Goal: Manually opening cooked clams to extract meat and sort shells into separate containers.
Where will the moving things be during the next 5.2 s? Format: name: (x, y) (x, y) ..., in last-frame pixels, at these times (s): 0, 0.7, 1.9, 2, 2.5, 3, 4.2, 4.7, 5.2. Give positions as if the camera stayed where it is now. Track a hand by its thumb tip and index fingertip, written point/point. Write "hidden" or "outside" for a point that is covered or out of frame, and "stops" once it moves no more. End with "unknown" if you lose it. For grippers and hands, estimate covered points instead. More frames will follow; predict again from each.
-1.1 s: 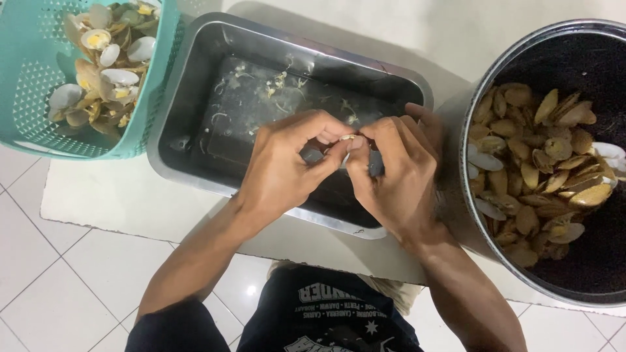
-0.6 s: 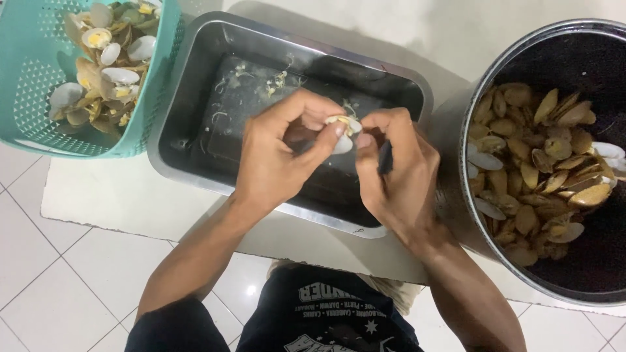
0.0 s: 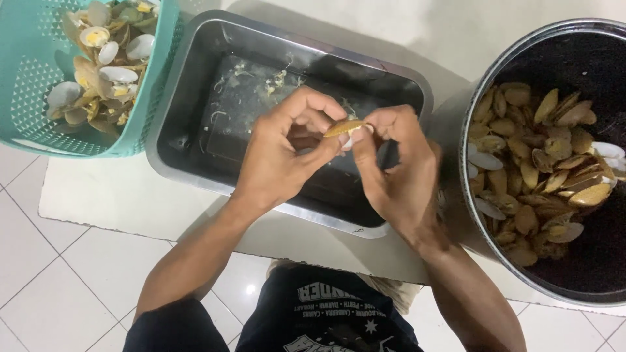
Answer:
brown clam with white interior: (348, 131) (353, 129) (353, 129) (355, 129) (354, 130) (353, 129) (354, 132) (355, 131) (362, 136)
left hand: (353, 140)/(343, 120) (351, 140)/(339, 121) (349, 138)/(331, 114) (351, 139)/(333, 114) (349, 137)/(331, 114) (349, 138)/(331, 116) (349, 141)/(332, 120) (350, 140)/(336, 122) (350, 145)/(340, 128)
right hand: (364, 130)/(368, 132) (370, 130)/(365, 128) (361, 134)/(366, 129) (371, 134)/(368, 126) (367, 134)/(367, 127) (362, 134)/(364, 129) (379, 134)/(371, 134) (370, 130)/(365, 128) (382, 133)/(366, 126)

